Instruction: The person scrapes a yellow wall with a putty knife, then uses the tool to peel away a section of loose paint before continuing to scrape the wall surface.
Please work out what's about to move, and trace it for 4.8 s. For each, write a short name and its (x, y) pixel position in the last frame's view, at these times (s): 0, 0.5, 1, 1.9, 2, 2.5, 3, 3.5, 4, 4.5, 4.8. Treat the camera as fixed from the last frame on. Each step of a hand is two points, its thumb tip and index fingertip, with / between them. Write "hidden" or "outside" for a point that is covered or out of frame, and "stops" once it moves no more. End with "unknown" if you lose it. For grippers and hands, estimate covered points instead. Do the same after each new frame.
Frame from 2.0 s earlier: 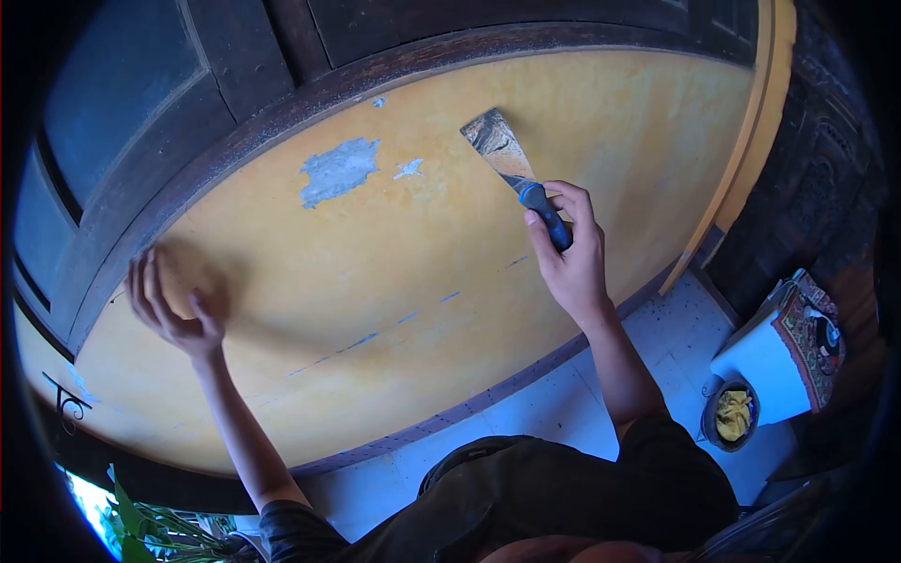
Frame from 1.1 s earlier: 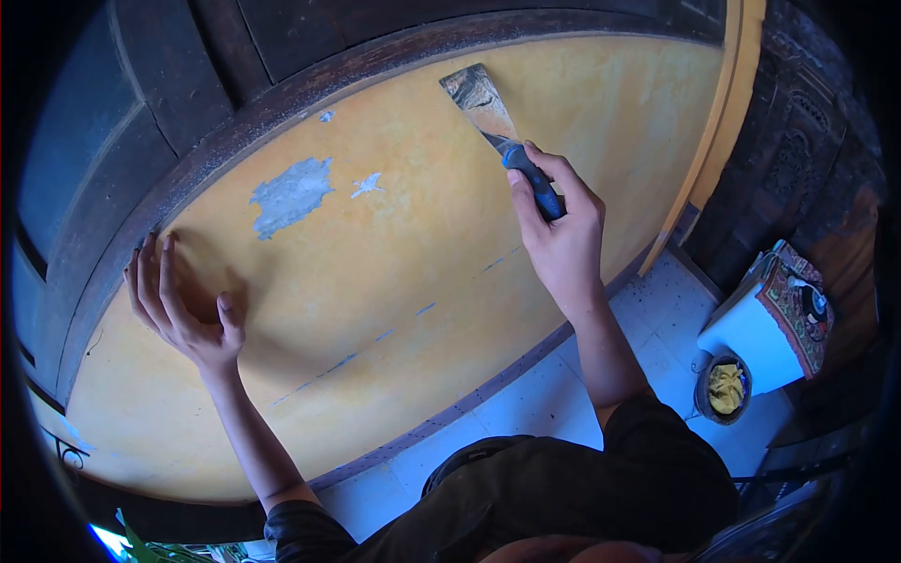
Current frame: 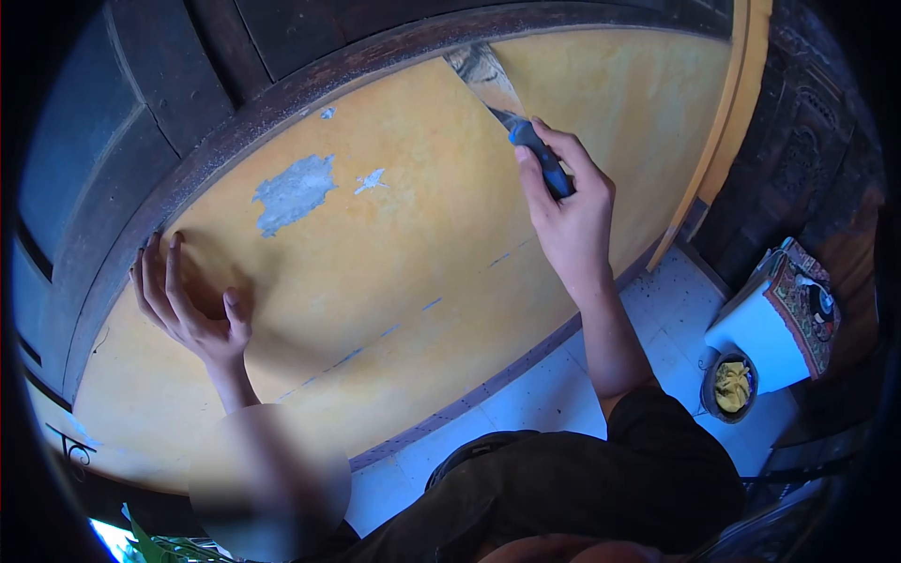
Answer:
putty knife with blue and black handle: (510, 120) (477, 174) (395, 182) (392, 197) (383, 192) (430, 267) (415, 246) (397, 237) (399, 253) (400, 271) (372, 277)
left hand: (229, 285)/(173, 236) (229, 281)/(173, 238) (228, 283)/(173, 239) (227, 282)/(174, 239) (227, 281)/(176, 239) (227, 284)/(177, 242) (229, 281)/(177, 239) (230, 282)/(178, 241) (230, 285)/(175, 241) (228, 284)/(177, 244) (326, 338)/(277, 300)
right hand: (526, 162)/(536, 139) (502, 205)/(510, 175) (431, 213)/(427, 175) (424, 228)/(423, 190) (416, 222)/(416, 186) (435, 295)/(453, 300) (421, 281)/(442, 285) (407, 272)/(430, 276) (405, 282)/(428, 283) (402, 298)/(423, 298) (375, 308)/(387, 319)

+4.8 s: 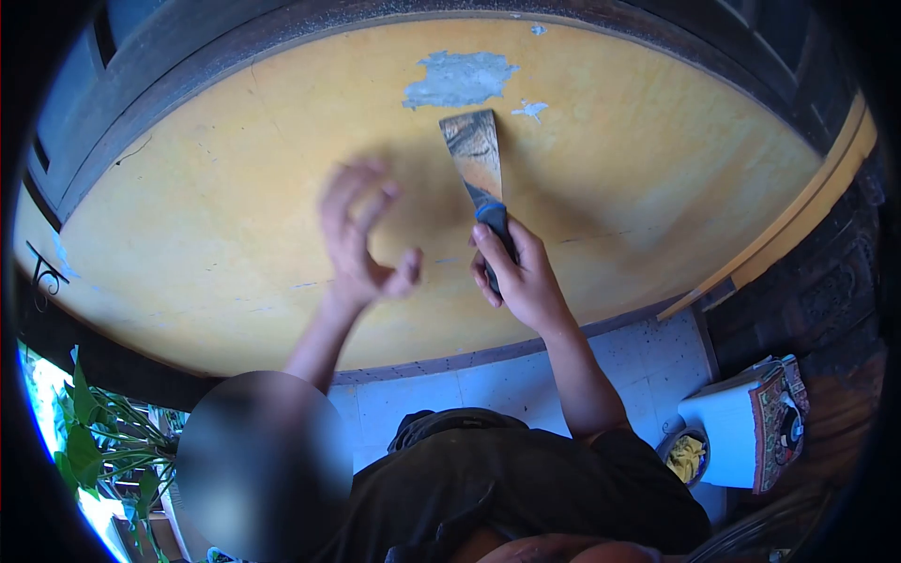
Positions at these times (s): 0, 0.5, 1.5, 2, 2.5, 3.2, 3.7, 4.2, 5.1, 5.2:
putty knife with blue and black handle: (486, 197) (450, 194) (434, 173) (434, 169) (432, 266) (423, 254) (405, 245) (400, 280) (382, 290) (380, 283)
left hand: (420, 236)/(386, 173) (445, 216)/(483, 205) (420, 185)/(468, 198) (421, 180)/(470, 192) (421, 275)/(459, 277) (410, 262)/(451, 269) (386, 257)/(433, 273) (387, 289)/(410, 311) (372, 301)/(393, 318) (369, 296)/(390, 312)
right hand: (478, 228)/(478, 245) (454, 229)/(444, 219) (442, 210)/(430, 204) (442, 199)/(429, 201) (439, 287)/(431, 287) (426, 281)/(418, 289) (406, 276)/(397, 282) (408, 303)/(404, 301) (397, 311)/(390, 307) (391, 305)/(386, 301)

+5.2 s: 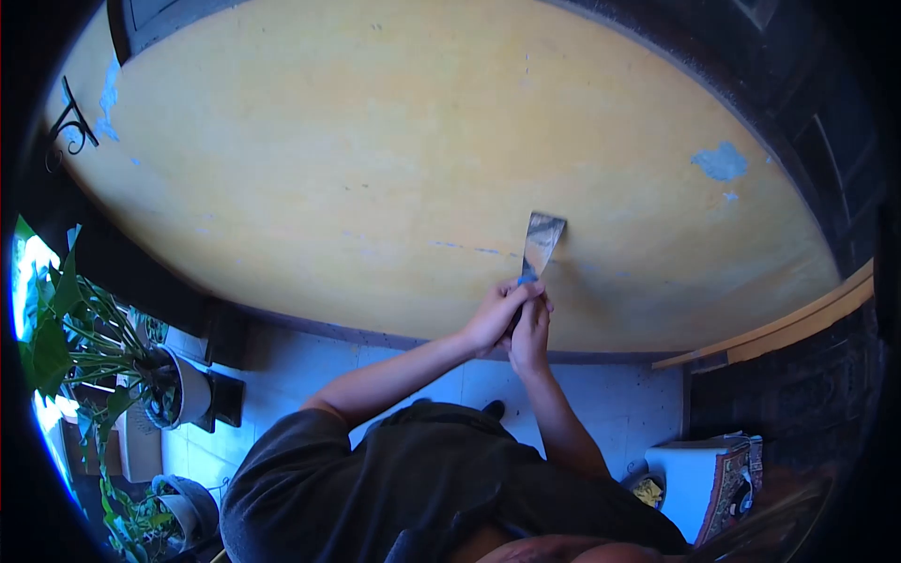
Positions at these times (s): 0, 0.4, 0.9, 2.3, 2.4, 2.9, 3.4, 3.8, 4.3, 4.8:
putty knife with blue and black handle: (532, 270) (517, 280) (510, 285) (497, 295) (512, 297) (535, 280) (534, 273) (533, 277) (487, 272) (456, 270)
left hand: (538, 282)/(545, 302) (526, 288)/(535, 302) (518, 292)/(526, 315) (509, 307)/(519, 321) (529, 313)/(536, 322) (563, 296)/(569, 306) (561, 283)/(567, 295) (560, 287)/(571, 294) (517, 277)/(532, 287) (489, 275)/(502, 289)
right hand: (529, 293)/(515, 286) (520, 300)/(511, 292) (512, 303)/(500, 298) (498, 313)/(497, 312) (511, 312)/(517, 315) (533, 296)/(544, 301) (531, 289)/(547, 288) (532, 293)/(548, 293) (496, 289)/(512, 292) (465, 287)/(483, 294)

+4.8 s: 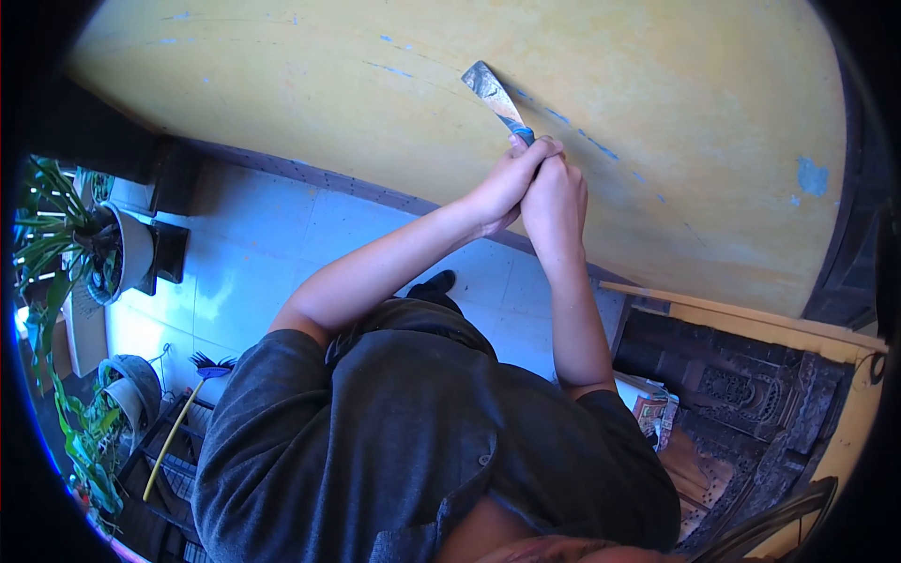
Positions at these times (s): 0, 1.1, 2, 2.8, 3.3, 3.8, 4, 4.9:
putty knife with blue and black handle: (515, 124) (439, 105) (407, 99) (594, 218) (597, 199) (592, 222) (621, 217) (649, 235)
left hand: (558, 143)/(564, 164) (481, 120)/(491, 134) (449, 115)/(456, 129) (610, 244)/(602, 251) (619, 218)/(610, 228) (607, 238)/(590, 242) (631, 238)/(610, 241) (654, 256)/(636, 251)
right hand: (523, 148)/(535, 162) (448, 125)/(462, 137) (414, 120)/(429, 131) (595, 227)/(582, 237) (597, 214)/(596, 221) (579, 230)/(574, 225) (626, 229)/(610, 231) (650, 247)/(631, 248)

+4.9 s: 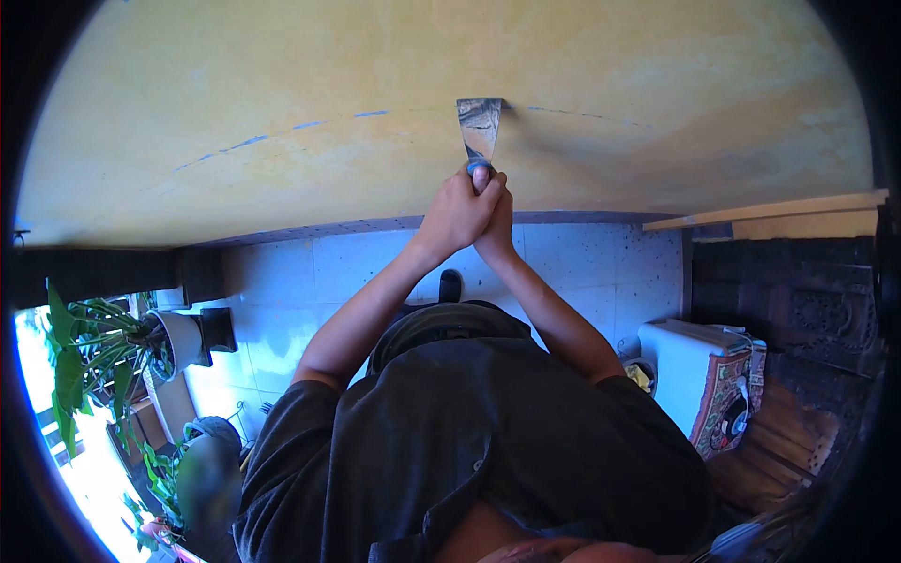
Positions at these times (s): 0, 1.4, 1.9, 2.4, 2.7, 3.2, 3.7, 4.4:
putty knife with blue and black handle: (479, 155) (494, 152) (490, 170) (489, 166) (488, 162) (486, 164) (484, 167) (484, 158)
left hand: (499, 180)/(482, 186) (516, 180)/(501, 187) (511, 191)/(497, 198) (510, 187)/(496, 196) (510, 187)/(495, 197) (505, 190)/(493, 198) (504, 189)/(490, 196) (505, 182)/(491, 190)
right hand: (475, 172)/(466, 187) (493, 170)/(481, 187) (488, 182)/(478, 201) (486, 180)/(478, 194) (486, 179)/(477, 194) (484, 180)/(474, 197) (482, 180)/(472, 193) (481, 173)/(472, 183)

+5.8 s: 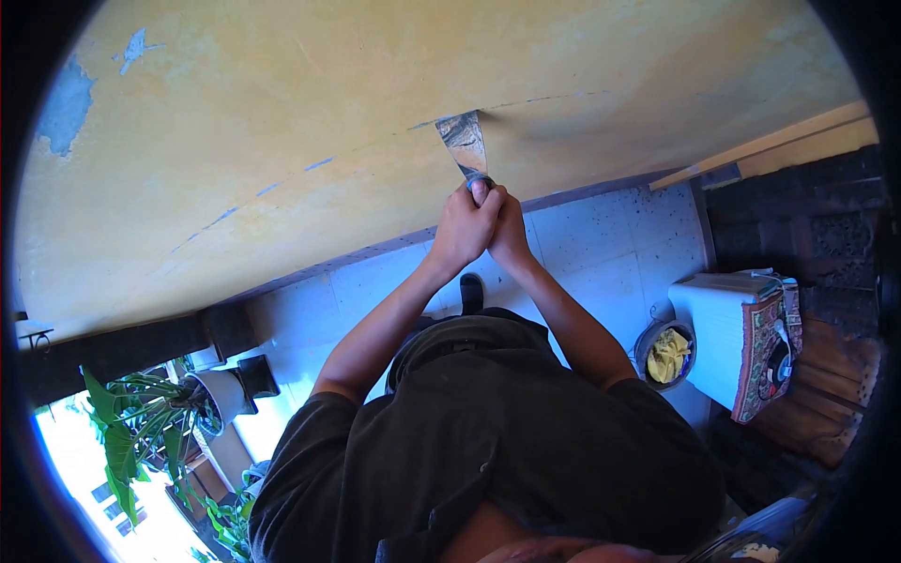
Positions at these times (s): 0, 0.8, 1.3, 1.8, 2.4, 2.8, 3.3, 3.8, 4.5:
putty knife with blue and black handle: (473, 169) (477, 172) (490, 175) (497, 167) (546, 153) (548, 144) (558, 135) (573, 130) (574, 144)
left hand: (498, 189)/(488, 198) (503, 191)/(492, 200) (513, 195)/(500, 203) (516, 190)/(504, 192) (573, 174)/(560, 180) (569, 158)/(554, 166) (582, 149)/(566, 163) (596, 149)/(575, 164) (592, 156)/(574, 170)
right hand: (476, 182)/(472, 206) (478, 186)/(470, 194) (486, 181)/(481, 195) (497, 158)/(490, 174) (551, 167)/(535, 175) (557, 154)/(542, 157) (566, 149)/(550, 152) (579, 150)/(565, 155) (577, 160)/(564, 166)

